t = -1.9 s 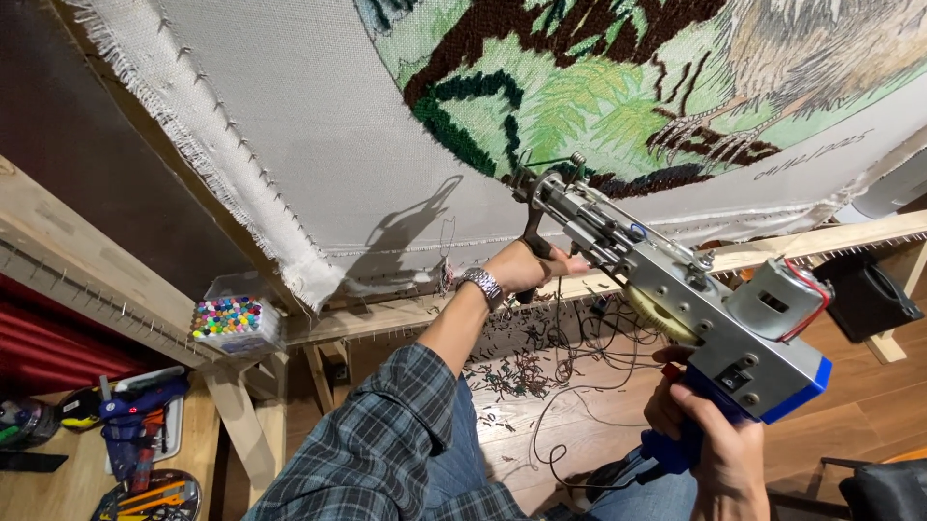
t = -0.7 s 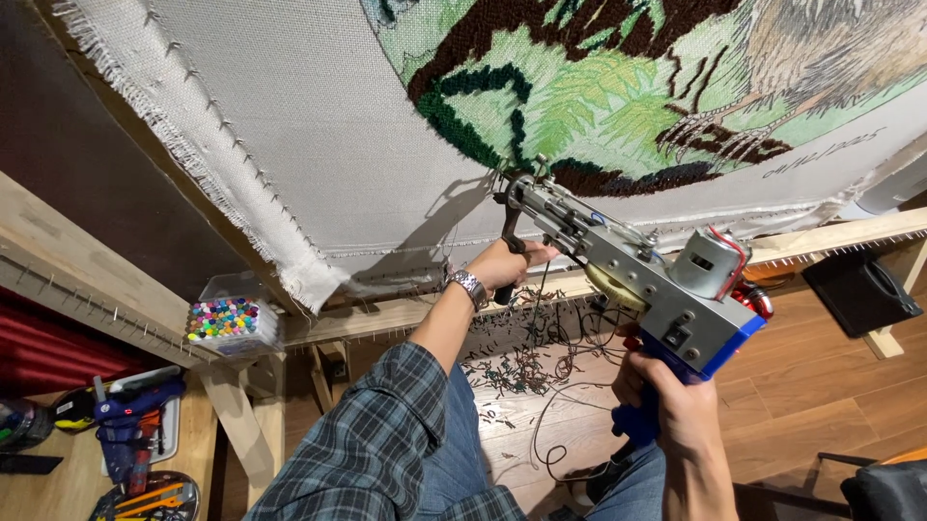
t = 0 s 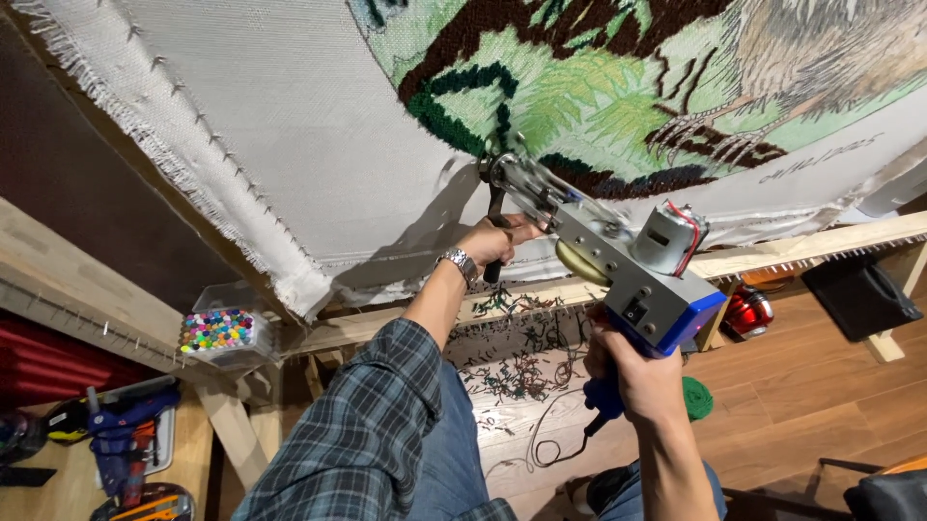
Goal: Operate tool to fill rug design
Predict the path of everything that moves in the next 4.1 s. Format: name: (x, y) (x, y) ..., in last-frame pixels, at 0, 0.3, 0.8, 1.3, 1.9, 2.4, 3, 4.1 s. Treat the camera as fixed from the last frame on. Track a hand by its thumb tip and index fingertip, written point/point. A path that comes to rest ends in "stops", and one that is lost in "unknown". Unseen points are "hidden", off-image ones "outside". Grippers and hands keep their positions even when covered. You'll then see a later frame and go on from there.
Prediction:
silver and blue tufting gun: (608, 260) (621, 261) (666, 301) (663, 305) (648, 297) (601, 262) (622, 266) (704, 320)
left hand: (537, 232)/(534, 226) (545, 230)/(533, 221) (564, 249)/(565, 263) (572, 281)/(536, 289) (532, 279)/(550, 272) (542, 242)/(532, 228) (543, 235)/(530, 222) (597, 261)/(580, 226)
right hand: (592, 327)/(589, 322) (607, 331)/(618, 341) (653, 376)/(638, 354) (652, 382)/(637, 359) (636, 366)/(634, 359) (589, 331)/(585, 331) (612, 340)/(629, 351) (687, 401)/(676, 374)

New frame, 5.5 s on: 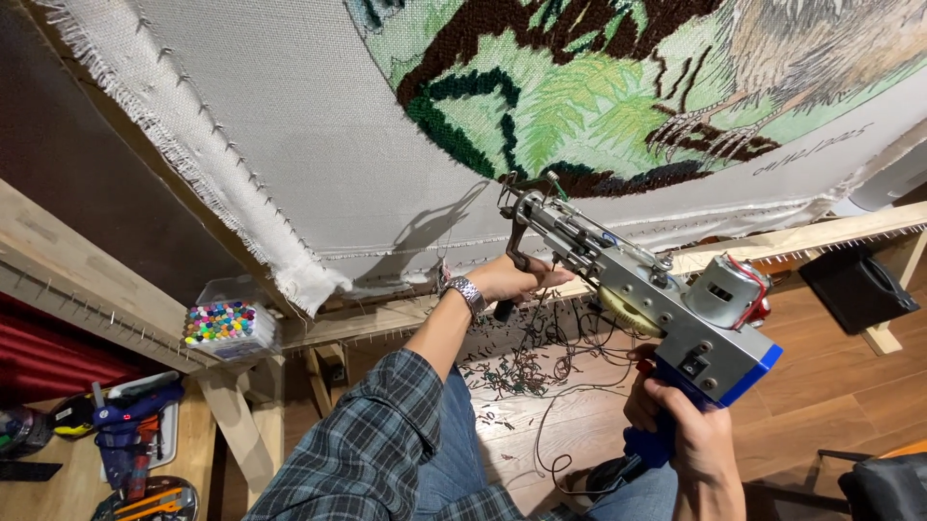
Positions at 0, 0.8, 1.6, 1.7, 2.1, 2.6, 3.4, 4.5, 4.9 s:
silver and blue tufting gun: (659, 304) (634, 284) (607, 253) (607, 252) (620, 275) (677, 313) (641, 303) (607, 255) (625, 268)
left hand: (570, 276)/(566, 288) (555, 254)/(552, 264) (540, 221)/(535, 217) (540, 223)/(531, 213) (536, 231)/(518, 202) (579, 259)/(563, 263) (559, 281)/(561, 276) (537, 225)/(539, 227) (550, 244)/(546, 229)
right hand: (649, 381)/(631, 352) (622, 354)/(618, 343) (589, 315)/(587, 312) (590, 314)/(587, 309) (600, 331)/(605, 331) (665, 381)/(676, 386) (632, 369)/(624, 355) (593, 321)/(590, 315) (617, 337)/(620, 334)

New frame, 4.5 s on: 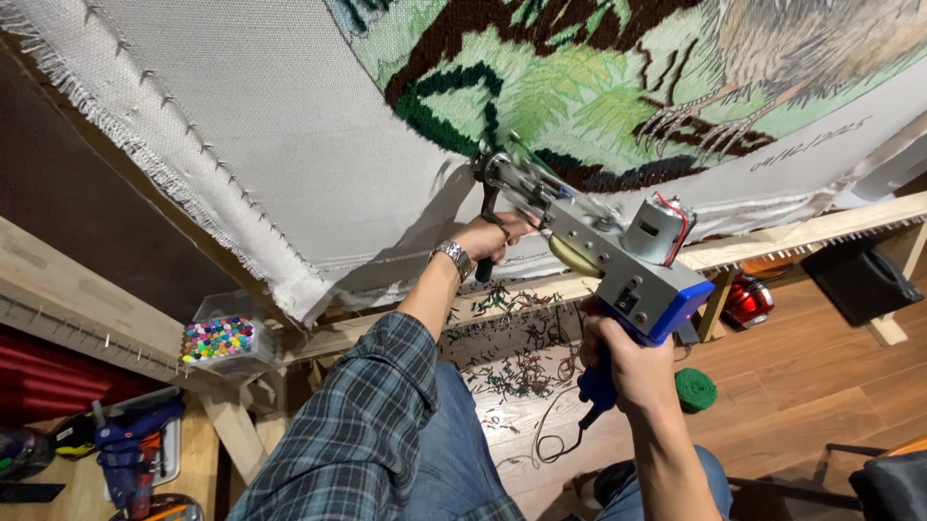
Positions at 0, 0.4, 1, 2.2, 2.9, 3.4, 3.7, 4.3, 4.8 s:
silver and blue tufting gun: (600, 253) (618, 266) (680, 304) (601, 256) (618, 261) (680, 342) (661, 348) (604, 330) (505, 317)
left hand: (530, 225)/(533, 227) (543, 244)/(540, 228) (580, 270)/(581, 271) (537, 240)/(533, 241) (546, 232)/(542, 241) (567, 290)/(568, 301) (545, 286)/(554, 300) (480, 330)/(485, 333) (428, 363)/(416, 353)
right hand: (586, 320)/(584, 314) (612, 335)/(614, 332) (671, 377)/(653, 357) (590, 322)/(601, 335) (613, 332)/(623, 341) (685, 410)/(660, 384) (680, 419)/(672, 398) (626, 391)/(629, 383) (579, 238)/(561, 246)

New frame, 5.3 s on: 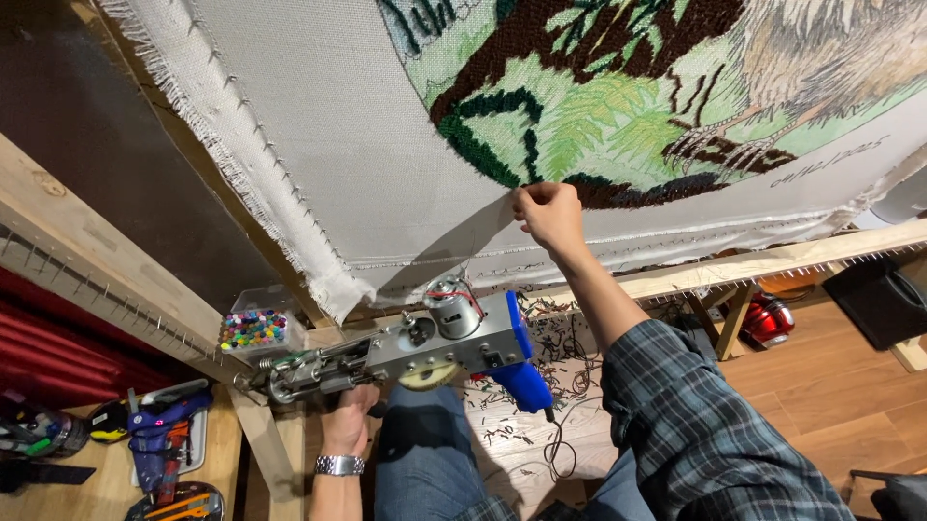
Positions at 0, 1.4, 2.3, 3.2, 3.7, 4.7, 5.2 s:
silver and blue tufting gun: (423, 355) (397, 366) (564, 330) (743, 346) (738, 336) (655, 309) (589, 277)
left hand: (365, 384)/(363, 374) (346, 421)/(331, 421) (467, 339)/(464, 317) (608, 334)/(610, 337) (611, 323)/(613, 321) (560, 265)/(547, 285) (524, 238)/(508, 250)
right hand: (517, 189)/(512, 197) (513, 229)/(510, 234) (585, 383)/(586, 366) (746, 406)/(739, 405) (733, 401)/(743, 405) (641, 363)/(644, 370) (587, 343)/(601, 323)

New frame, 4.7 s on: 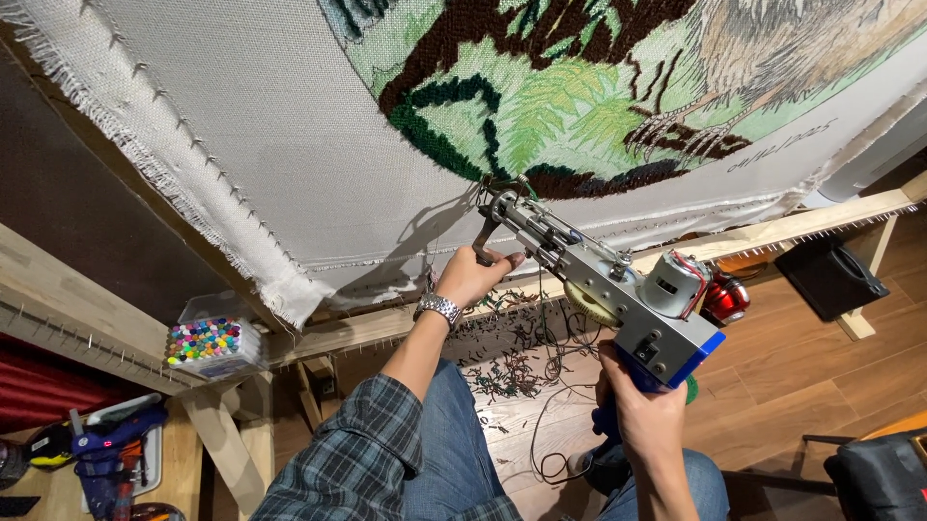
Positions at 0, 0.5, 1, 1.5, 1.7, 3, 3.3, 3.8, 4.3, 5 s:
silver and blue tufting gun: (616, 297) (551, 267) (571, 271) (569, 261) (577, 269) (662, 310) (655, 308) (647, 307) (638, 300) (610, 281)
left hand: (522, 256)/(510, 276) (486, 229)/(471, 242) (476, 227)/(437, 218) (474, 220)/(450, 238) (492, 229)/(456, 232) (466, 194)/(473, 195) (517, 306)/(522, 264) (559, 277)/(560, 275) (559, 278)/(558, 274) (544, 262)/(540, 257)
right hand: (603, 351)/(606, 358) (550, 335)/(563, 314) (553, 324)/(555, 332) (558, 323)/(562, 345) (568, 328)/(574, 341) (653, 377)/(641, 359) (645, 375)/(633, 356) (644, 374)/(635, 356) (634, 368)/(627, 356) (605, 346)/(599, 341)

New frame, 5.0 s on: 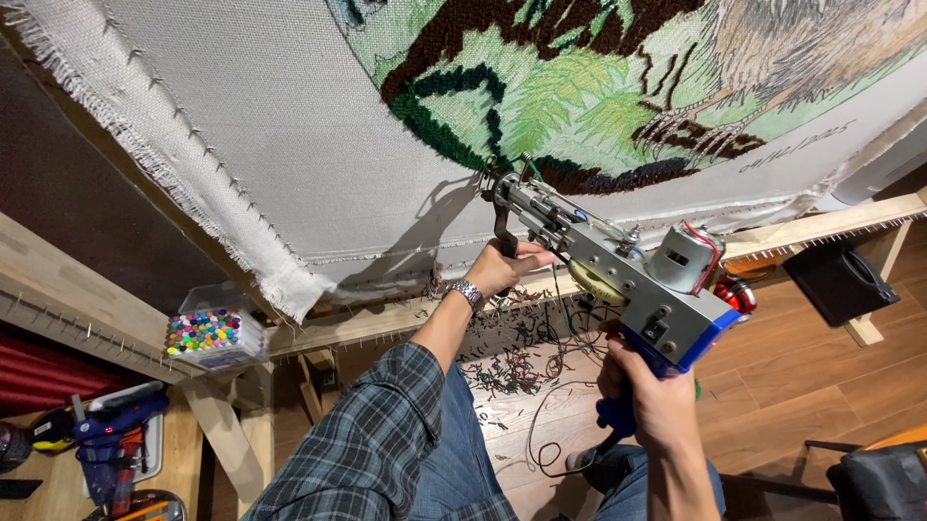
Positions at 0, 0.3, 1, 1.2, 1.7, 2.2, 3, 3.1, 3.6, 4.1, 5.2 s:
silver and blue tufting gun: (620, 278) (586, 265) (593, 262) (595, 263) (594, 254) (639, 287) (631, 297) (630, 297) (584, 256) (586, 258) (583, 270)
left hand: (553, 257)/(548, 252) (528, 243)/(525, 240) (522, 235)/(515, 235) (519, 236)/(514, 237) (516, 230)/(514, 226) (550, 256)/(547, 273) (553, 284)/(551, 276) (552, 283)/(549, 275) (528, 243)/(513, 230) (524, 244)/(509, 227) (514, 231)/(507, 228)
right hand: (612, 344)/(607, 338) (580, 321)/(576, 324) (583, 327)/(594, 342) (584, 325)/(577, 321) (584, 318)/(580, 316) (627, 367)/(625, 344) (624, 373)/(620, 361) (622, 372)/(623, 361) (580, 322)/(586, 338) (582, 329)/(581, 330) (582, 335)/(584, 333)

